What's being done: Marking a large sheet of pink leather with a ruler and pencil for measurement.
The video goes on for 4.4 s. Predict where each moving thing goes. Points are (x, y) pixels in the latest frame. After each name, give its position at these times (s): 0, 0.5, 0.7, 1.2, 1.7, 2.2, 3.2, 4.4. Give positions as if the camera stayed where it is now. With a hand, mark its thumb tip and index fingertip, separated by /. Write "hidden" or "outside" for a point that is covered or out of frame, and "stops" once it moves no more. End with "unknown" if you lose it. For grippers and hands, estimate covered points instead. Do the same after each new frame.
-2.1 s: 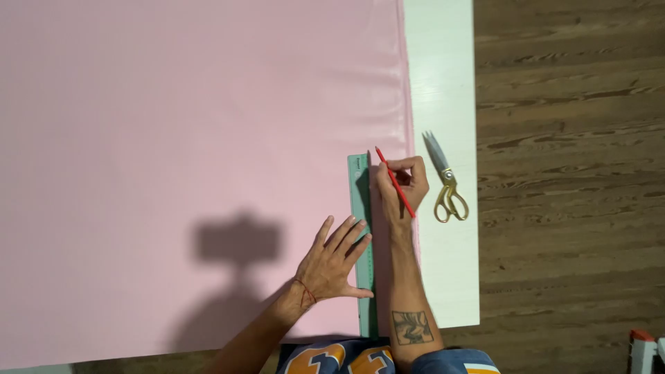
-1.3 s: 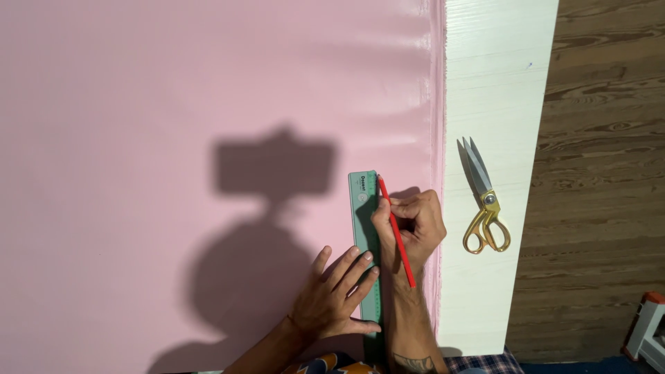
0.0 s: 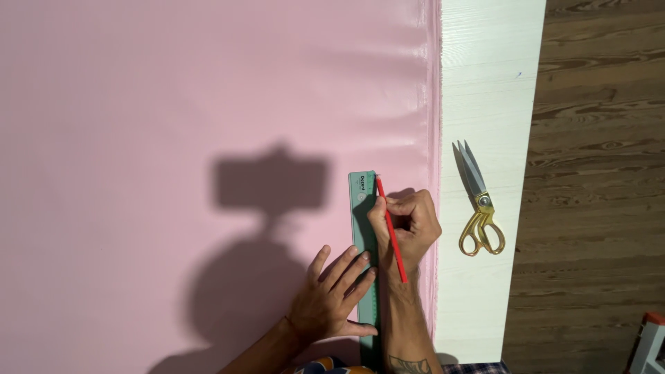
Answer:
green plastic ruler: (366, 277) (367, 283) (363, 279) (360, 308) (344, 331) (290, 319) (291, 315) (294, 314)
red pencil: (391, 229) (405, 233) (408, 232) outside outside outside outside outside
left hand: (380, 334)/(373, 271) (383, 341)/(374, 272) (376, 339)/(370, 272) (366, 348)/(367, 290) (349, 363)/(349, 312) (302, 351)/(294, 299) (295, 323)/(287, 268) (296, 317)/(289, 266)
right hand: (379, 200)/(391, 217) (392, 207)/(403, 220) (394, 211)/(405, 220) (431, 345)/(427, 337) outside outside (306, 367)/(312, 358) outside/(318, 365)

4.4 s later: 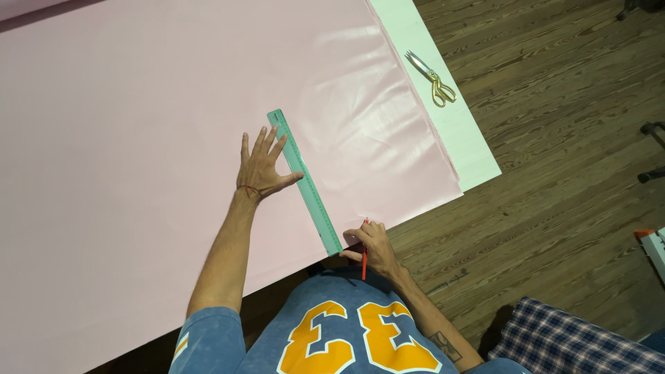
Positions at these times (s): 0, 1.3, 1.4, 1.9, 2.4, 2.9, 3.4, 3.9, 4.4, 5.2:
green plastic ruler: (304, 183) (306, 181) (306, 180) (304, 171) (306, 171) (305, 170) (298, 163) (300, 171) (291, 151) (288, 142)
red pencil: (365, 250) (366, 248) (367, 248) (369, 241) (369, 235) (370, 233) (378, 238) (315, 122) (295, 114) (295, 111)
left hand: (305, 175)/(287, 137) (307, 173)/(289, 135) (307, 172)/(289, 135) (307, 170)/(286, 127) (310, 166)/(285, 122) (310, 166)/(286, 121) (301, 165)/(279, 121) (300, 170)/(282, 128) (298, 158)/(278, 120) (296, 153)/(279, 116)
right hand: (339, 255)/(344, 233) (341, 251)/(345, 232) (341, 251)/(345, 231) (346, 247)/(354, 216) (344, 241)/(353, 212) (344, 241)/(354, 210) (356, 231)/(358, 206) (290, 114)/(302, 112) (282, 104)/(288, 105) (282, 102)/(288, 107)

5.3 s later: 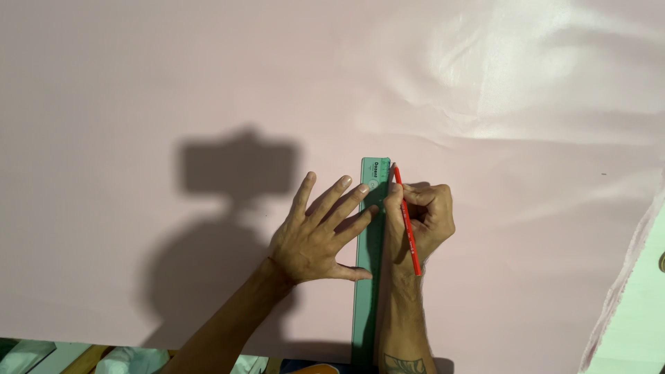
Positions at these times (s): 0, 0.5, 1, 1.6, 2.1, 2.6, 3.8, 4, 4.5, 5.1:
green plastic ruler: (370, 262) (369, 264) (370, 269) (354, 304) (323, 303) (326, 303) (330, 304) (330, 304) (335, 300) (346, 312)
red pencil: (406, 218) (406, 221) (413, 223) (467, 265) outside outside outside outside (424, 297) (390, 255)
left hand: (374, 278)/(376, 207) (376, 279)/(377, 208) (373, 280)/(377, 210) (357, 299)/(352, 235) (325, 318)/(320, 232) (329, 316)/(325, 236) unknown
right hand: (396, 184)/(403, 200) (397, 184)/(404, 202) (402, 188)/(410, 204) (450, 231)/(456, 229) outside outside/(363, 365) outside outside (407, 271)/(420, 282) (378, 222)/(391, 237)

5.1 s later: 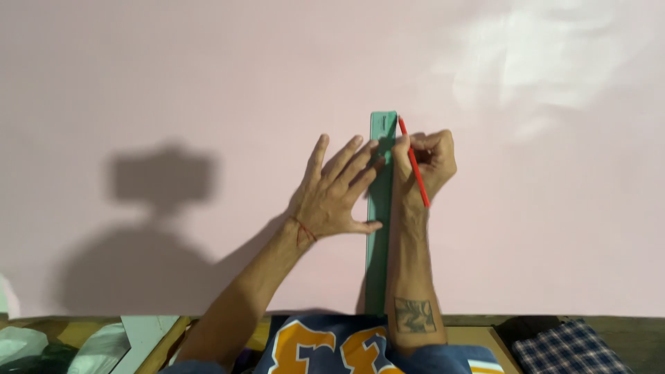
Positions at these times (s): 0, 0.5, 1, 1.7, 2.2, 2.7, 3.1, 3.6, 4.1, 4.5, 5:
green plastic ruler: (379, 213) (381, 199) (380, 200) (380, 203) (363, 213) (360, 222) (351, 240) (340, 237) stops
red pencil: (414, 160) (413, 156) (415, 155) (410, 152) (441, 167) (407, 308) (376, 333) (373, 325) (377, 319) stops
left hand: (382, 221)/(377, 162) (385, 209)/(379, 153) (385, 205)/(381, 148) (385, 207)/(379, 149) (366, 208)/(363, 148) (364, 221)/(354, 163) (355, 237)/(349, 179) (344, 252)/(342, 183) (343, 233)/(341, 181) (342, 226)/(340, 181) (341, 227)/(338, 182)
right hand: (402, 133)/(413, 144) (402, 128)/(411, 142) (402, 130)/(410, 144) (401, 127)/(408, 141) (431, 140)/(438, 139) (400, 277)/(395, 269) (355, 318)/(367, 298) (348, 324)/(363, 300) (351, 312)/(368, 292) stops

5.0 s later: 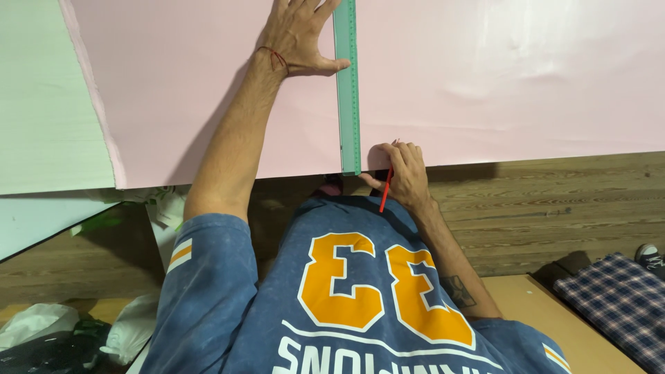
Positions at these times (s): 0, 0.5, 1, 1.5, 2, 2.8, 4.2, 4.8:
green plastic ruler: (347, 72) (350, 70) (353, 54) (369, 35) (371, 24) (371, 22) (349, 82) (353, 84)
red pencil: (389, 178) (513, 150) outside outside outside outside (385, 192) (395, 187)
left hand: (347, 65)/outside (354, 69)/outside (356, 61)/outside (372, 53)/outside (374, 43)/outside (375, 41)/outside (350, 82)/(344, 10) (356, 79)/(347, 5)
right hand: (362, 174)/(380, 146) (509, 119)/(513, 102) outside outside outside outside (355, 189)/(372, 162) (364, 185)/(388, 166)

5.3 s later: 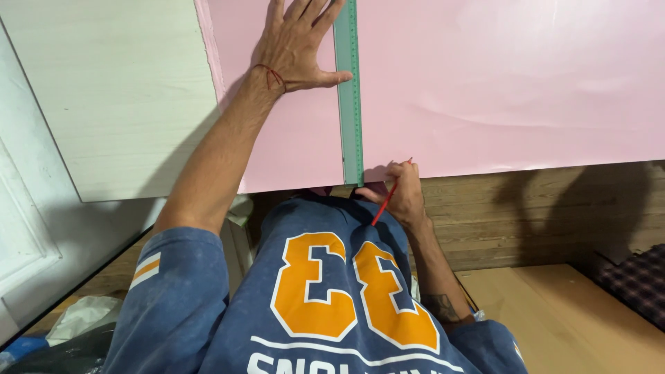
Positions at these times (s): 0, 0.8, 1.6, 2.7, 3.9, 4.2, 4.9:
green plastic ruler: (348, 83) (347, 84) (343, 81) (347, 49) (339, 54) (325, 85) (324, 142)
red pencil: (392, 192) (390, 185) (423, 73) outside outside outside (375, 238)
left hand: (352, 80)/outside (352, 82)/outside (341, 88)/(340, 5) (352, 68)/outside (347, 67)/outside (329, 89)/(321, 2) (324, 141)/(319, 70)
right hand: (359, 192)/(387, 172) (356, 193)/(383, 163) (412, 42)/(420, 43) outside outside outside (355, 212)/(359, 198)

